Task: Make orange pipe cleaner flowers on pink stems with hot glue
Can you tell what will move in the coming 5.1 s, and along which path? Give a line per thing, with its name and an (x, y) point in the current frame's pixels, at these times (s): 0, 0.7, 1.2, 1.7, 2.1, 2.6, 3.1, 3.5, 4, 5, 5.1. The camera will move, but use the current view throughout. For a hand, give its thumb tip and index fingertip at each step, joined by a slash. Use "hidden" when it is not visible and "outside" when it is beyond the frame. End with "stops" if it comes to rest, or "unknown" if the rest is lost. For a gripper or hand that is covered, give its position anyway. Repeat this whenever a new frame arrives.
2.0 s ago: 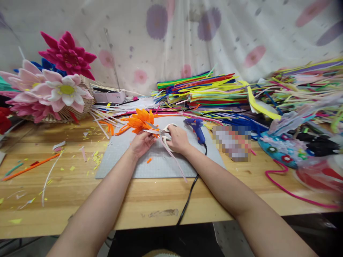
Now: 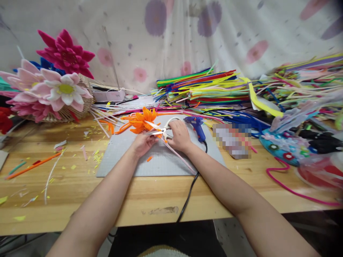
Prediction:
orange pipe cleaner flower on pink stem: (143, 123) (142, 123) (141, 120) (140, 119) (142, 120) (142, 119) (143, 121) (142, 121) (135, 121) (144, 121) (142, 121)
white-handled scissors: (164, 131) (163, 131) (171, 125) (163, 133) (164, 132) (164, 134) (162, 132) (162, 131) (168, 127) (163, 132) (162, 132)
left hand: (155, 132)/(155, 129) (153, 131)/(154, 128) (149, 126)/(150, 121) (148, 125)/(147, 126) (150, 127)/(150, 127) (150, 127)/(149, 128) (154, 129)/(153, 128) (153, 131)/(152, 128) (147, 125)/(147, 122) (155, 130)/(154, 130) (154, 130)/(153, 129)

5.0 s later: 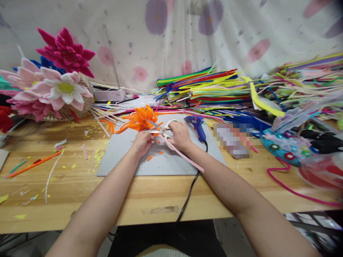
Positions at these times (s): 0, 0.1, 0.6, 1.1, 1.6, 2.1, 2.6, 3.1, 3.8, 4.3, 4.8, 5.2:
orange pipe cleaner flower on pink stem: (144, 121) (142, 121) (138, 120) (143, 118) (148, 118) (140, 118) (142, 119) (148, 118) (148, 122) (134, 117) (129, 119) (125, 119)
white-handled scissors: (163, 131) (162, 131) (167, 129) (163, 133) (163, 131) (171, 124) (172, 128) stops
left hand: (156, 130)/(154, 129) (154, 129)/(153, 129) (150, 126)/(150, 122) (153, 127)/(152, 127) (156, 131)/(155, 127) (149, 126)/(151, 122) (143, 122)/(146, 123) (146, 126)/(148, 128) (148, 128)/(147, 133) (138, 123)/(137, 127) (132, 123)/(132, 127) (128, 123)/(128, 126)
right hand: (165, 135)/(167, 132) (165, 135)/(167, 133) (165, 133)/(169, 132) (165, 138)/(165, 130) (166, 135)/(167, 129) (169, 130)/(173, 127) (176, 131)/(177, 127) (148, 124)/(148, 129) (145, 128)/(147, 129) (149, 124)/(146, 127) (152, 127)/(150, 125) (149, 125)/(150, 121)

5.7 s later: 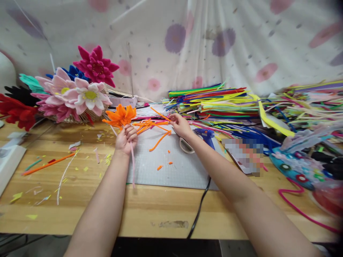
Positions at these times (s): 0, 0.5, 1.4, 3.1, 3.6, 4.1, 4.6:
orange pipe cleaner flower on pink stem: (122, 120) (120, 120) (131, 125) hidden (134, 124) (139, 127) (149, 130)
long orange pipe cleaner: hidden hidden (155, 117) (152, 113) (163, 125) (164, 146) (171, 136)
short orange pipe cleaner piece: (160, 114) (151, 134) (154, 136) (154, 136) (154, 136) (154, 136) hidden
left hand: (127, 124)/(125, 129) (125, 125)/(123, 130) (132, 127)/(134, 130) unknown
right hand: (170, 123)/(168, 119) (164, 138)/(157, 132) (165, 115)/(165, 116) (167, 109)/(168, 109) (173, 129)/(173, 131) (182, 146)/(183, 148) (179, 136)/(180, 138)

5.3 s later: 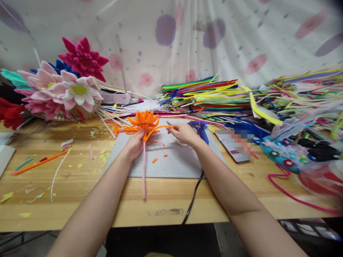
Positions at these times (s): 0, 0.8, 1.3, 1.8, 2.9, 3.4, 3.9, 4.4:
orange pipe cleaner flower on pink stem: (145, 124) (141, 123) (146, 123) (151, 124) (157, 125) stops
blue hot glue gun: (200, 129) (200, 129) (200, 129) hidden (177, 135) stops
long orange pipe cleaner: (165, 126) (166, 137) (183, 156) (184, 157) (184, 165) stops
left hand: (145, 130)/(150, 131) (142, 129)/(139, 132) (146, 134)/(146, 131) (149, 135)/(150, 133) (156, 139)/(158, 132) stops
right hand: (168, 129)/(169, 134) (171, 140)/(171, 141) (194, 145)/(195, 148) unknown

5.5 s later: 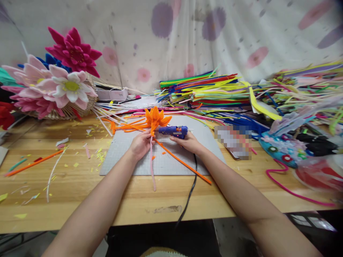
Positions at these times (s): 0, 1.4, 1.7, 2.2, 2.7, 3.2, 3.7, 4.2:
orange pipe cleaner flower on pink stem: (155, 122) (156, 122) (153, 121) (144, 119) (144, 118) (148, 118) (148, 121) (153, 123)
blue hot glue gun: (175, 131) (177, 130) (179, 130) (200, 119) (197, 122) (198, 124) (198, 124) hidden
long orange pipe cleaner: (182, 163) (183, 163) (182, 162) (182, 157) (182, 156) (159, 141) (167, 132) (166, 124)
left hand: (154, 135)/(156, 125) (153, 136)/(155, 130) (151, 135)/(152, 126) (144, 132)/(146, 125) (141, 132)/(144, 125) (147, 134)/(146, 127) (145, 133)/(149, 125) (152, 139)/(153, 133)
right hand: (170, 138)/(170, 136) (171, 136)/(171, 134) (173, 135)/(175, 136) (191, 123)/(192, 127) (197, 122)/(209, 115) (159, 141)/(162, 142) (173, 127)/(176, 132) (171, 122)/(166, 123)

